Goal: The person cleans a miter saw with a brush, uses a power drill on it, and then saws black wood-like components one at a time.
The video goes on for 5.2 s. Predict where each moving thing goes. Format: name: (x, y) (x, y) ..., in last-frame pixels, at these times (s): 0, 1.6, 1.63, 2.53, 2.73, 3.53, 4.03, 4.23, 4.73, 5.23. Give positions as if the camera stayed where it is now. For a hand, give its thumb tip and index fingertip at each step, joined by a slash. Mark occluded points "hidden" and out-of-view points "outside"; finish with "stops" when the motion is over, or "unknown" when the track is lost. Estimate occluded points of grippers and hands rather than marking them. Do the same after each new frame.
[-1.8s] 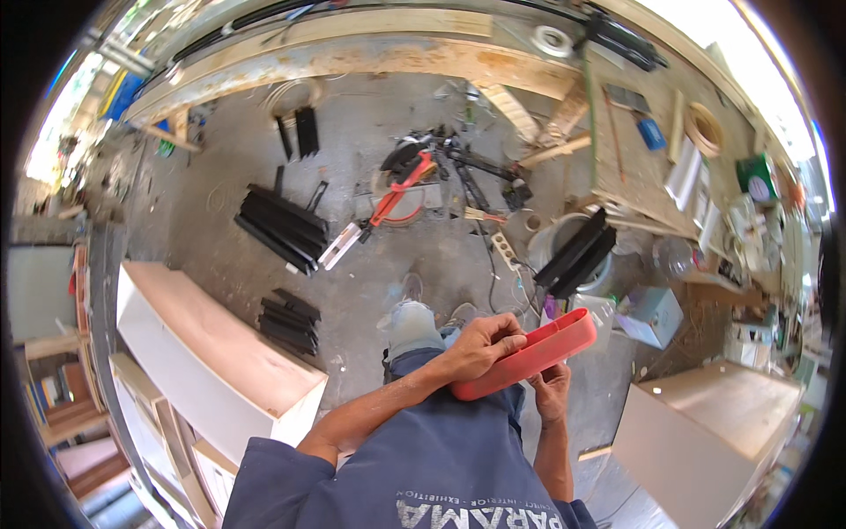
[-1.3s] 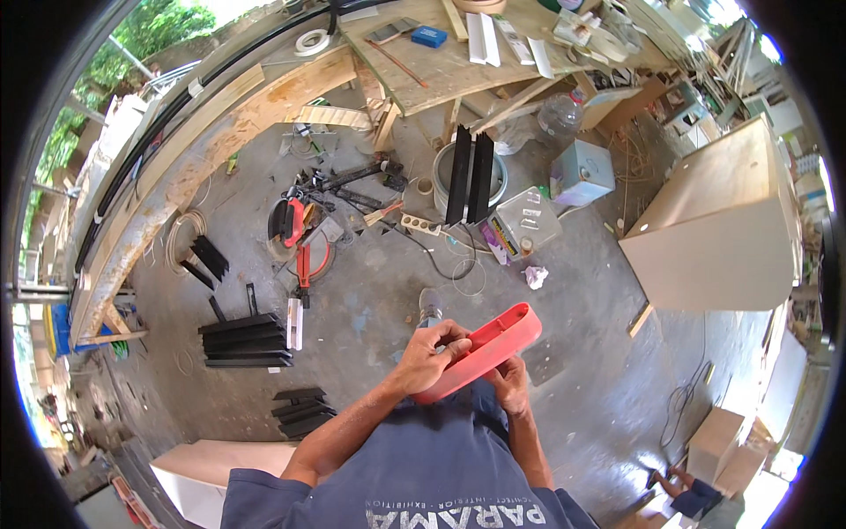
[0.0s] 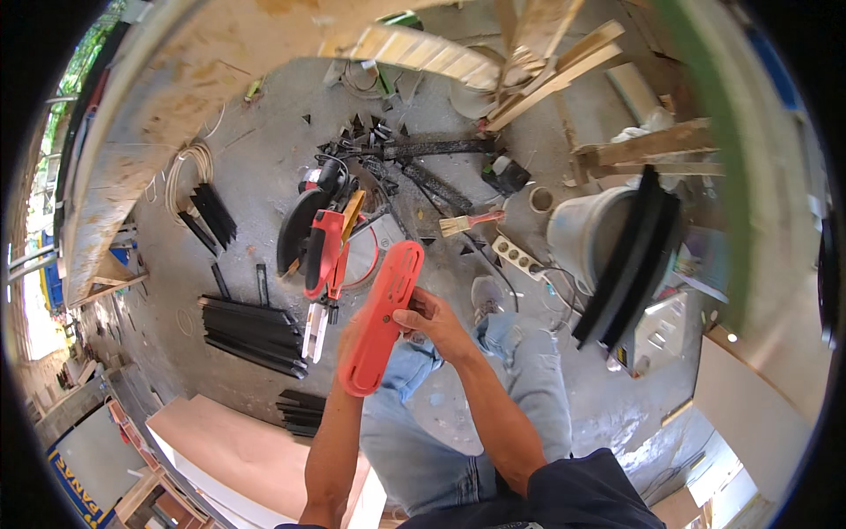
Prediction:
red plastic belt cover: (382, 317) (373, 229) (373, 230) (372, 222) (353, 224) (353, 219) (353, 221) (354, 222) (357, 222) (368, 221)
left hand: (376, 316)/(387, 306) (354, 235)/(367, 228) (357, 236)/(368, 228) (344, 250)/(354, 240) (333, 258)/(342, 248) (334, 262)/(328, 248) (331, 255)/(329, 243) (335, 255)/(330, 244) (345, 254)/(330, 247) (327, 258)/(331, 244)
right hand: (399, 312)/(391, 302) (379, 223)/(375, 218) (380, 223)/(375, 218) (392, 213)/(381, 208) (374, 213)/(365, 210) (366, 212)/(357, 209) (368, 214)/(358, 211) (368, 216)/(358, 212) (371, 212)/(360, 209) (383, 207)/(370, 207)

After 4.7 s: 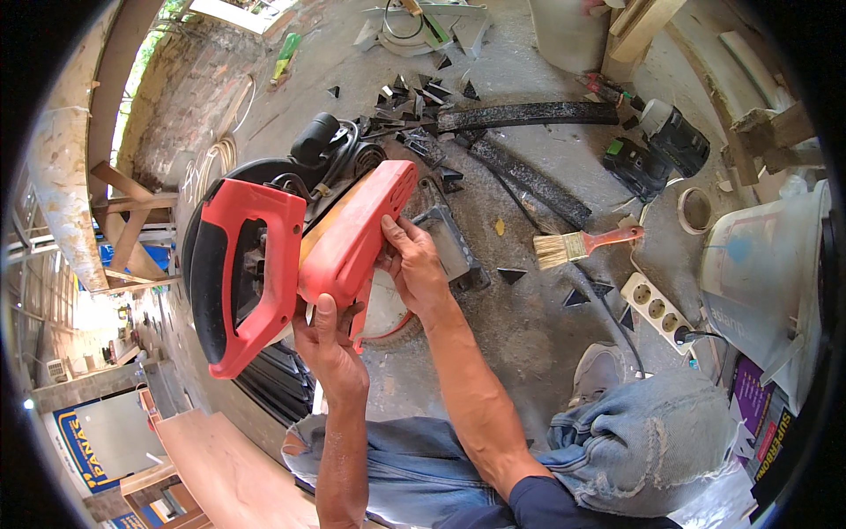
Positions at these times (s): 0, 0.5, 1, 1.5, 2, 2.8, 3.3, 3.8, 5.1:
red plastic belt cover: (357, 233) (387, 234) (456, 206) (442, 189) (431, 197) (435, 219) (422, 214) (416, 216) (346, 229)
left hand: (317, 296)/(304, 278) (287, 300)/(309, 272) (307, 286)/(313, 267) (309, 287)/(316, 265) (323, 289)/(319, 267) (337, 307)/(315, 265) (340, 312)/(318, 268) (336, 319)/(316, 279) (318, 287)/(291, 282)
right hand: (389, 216)/(373, 212) (416, 208)/(393, 208) (457, 191)/(423, 186) (445, 185)/(415, 177) (443, 188)/(409, 179) (416, 207)/(397, 184) (405, 227)/(402, 187) (418, 210)/(396, 193) (375, 210)/(353, 214)

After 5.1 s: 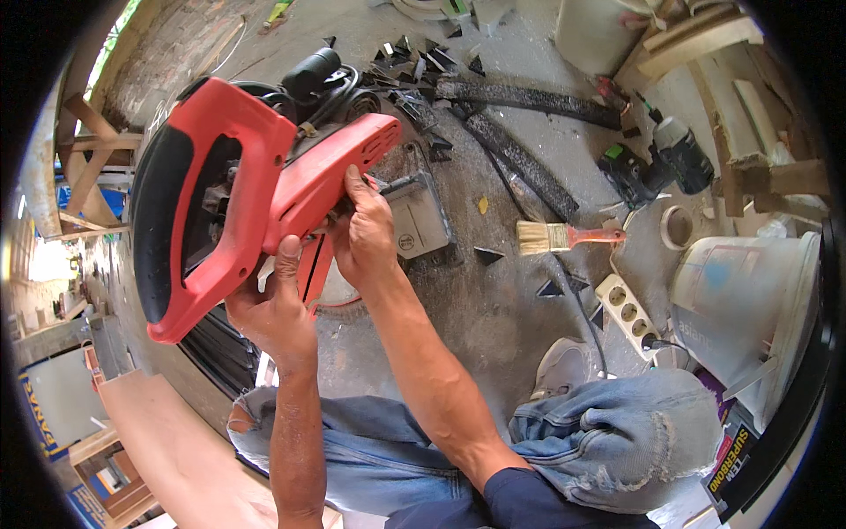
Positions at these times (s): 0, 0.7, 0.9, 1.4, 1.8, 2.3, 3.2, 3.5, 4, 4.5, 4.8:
black cordless drill: (661, 164) (661, 164) (661, 164) (661, 164) (661, 164) (661, 164) (661, 164) (666, 158) (671, 160) (502, 195) (444, 205)
left hand: (288, 240)/(256, 232) (270, 239)/(239, 223) (268, 237)/(239, 221) (267, 230)/(242, 215) (265, 231)/(245, 212) (266, 229)/(242, 212) (302, 181)/(308, 169) (303, 176)/(310, 166) stops
right hand: (362, 163)/(336, 164) (335, 162)/(317, 173) (331, 167)/(335, 179) (341, 167)/(345, 170) (339, 170)/(343, 173) (335, 168)/(345, 171) (565, 179)/(569, 192) (629, 166)/(659, 180) (604, 162)/(634, 149) (442, 214)/(459, 181) (394, 222)/(405, 203)

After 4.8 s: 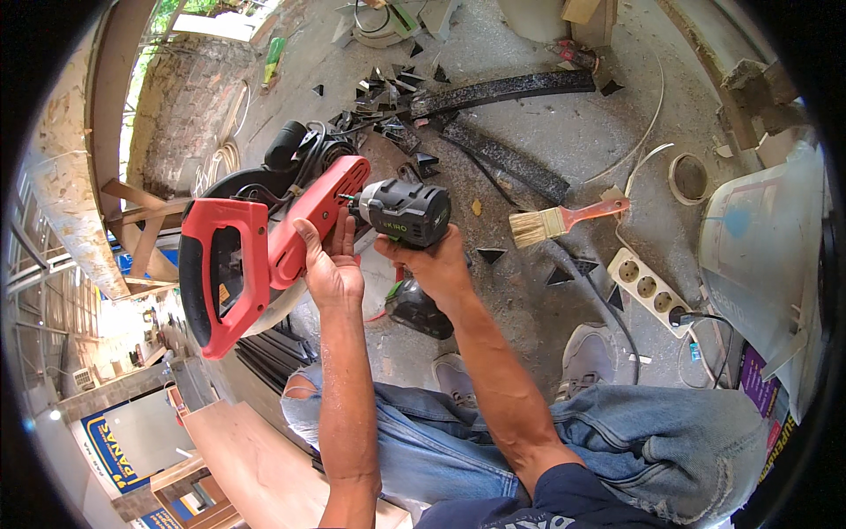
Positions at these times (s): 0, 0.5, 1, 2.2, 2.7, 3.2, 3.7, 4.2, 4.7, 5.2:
black cordless drill: (407, 225) (392, 238) (387, 233) (388, 234) (387, 235) (384, 235) stops
right hand: (377, 247)/(386, 228) (369, 262)/(378, 244) (371, 264)/(383, 238) (366, 262)/(379, 234) (364, 264)/(378, 236) (364, 263)/(377, 240) (363, 262)/(379, 241) (365, 261)/(379, 238) (362, 262)/(384, 243) (366, 261)/(381, 236)

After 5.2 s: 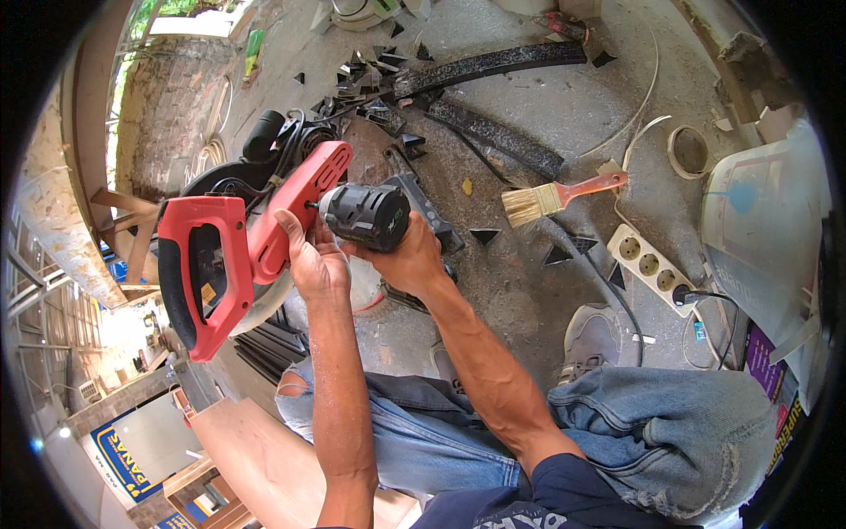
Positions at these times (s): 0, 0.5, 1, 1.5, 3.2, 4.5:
black cordless drill: (366, 221) (364, 223) (363, 223) (363, 224) (590, 80) (572, 80)
left hand: (276, 216)/(291, 204) (277, 215)/(293, 202) (277, 215)/(296, 200) (275, 216)/(295, 199) (138, 262)/(159, 263) (155, 190)/(190, 243)
right hand: (354, 248)/(368, 221) (350, 253)/(364, 225) (348, 253)/(363, 225) (349, 255)/(365, 227) (556, 87)/(571, 69) (542, 85)/(559, 72)

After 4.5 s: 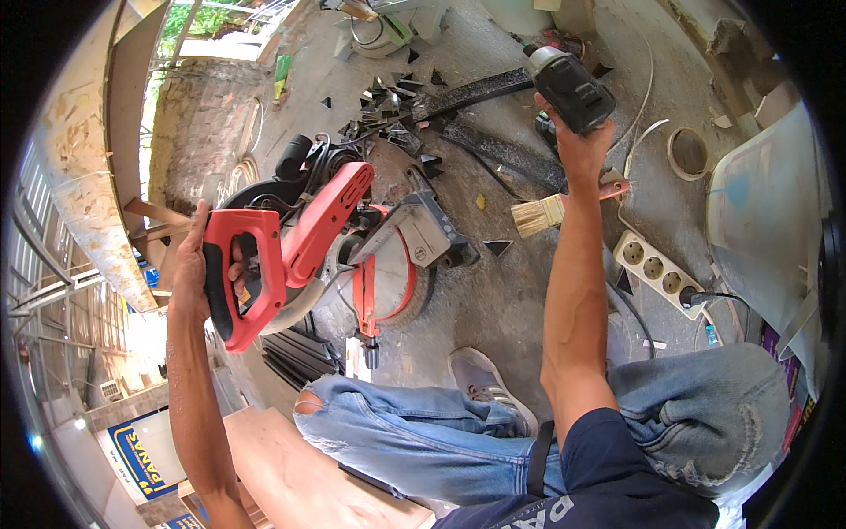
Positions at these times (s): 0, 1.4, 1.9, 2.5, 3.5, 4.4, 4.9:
black cordless drill: (570, 95) (574, 140) stops
right hand: (540, 103)/(554, 89) (518, 180)/(525, 173) (517, 179)/(520, 176) stops

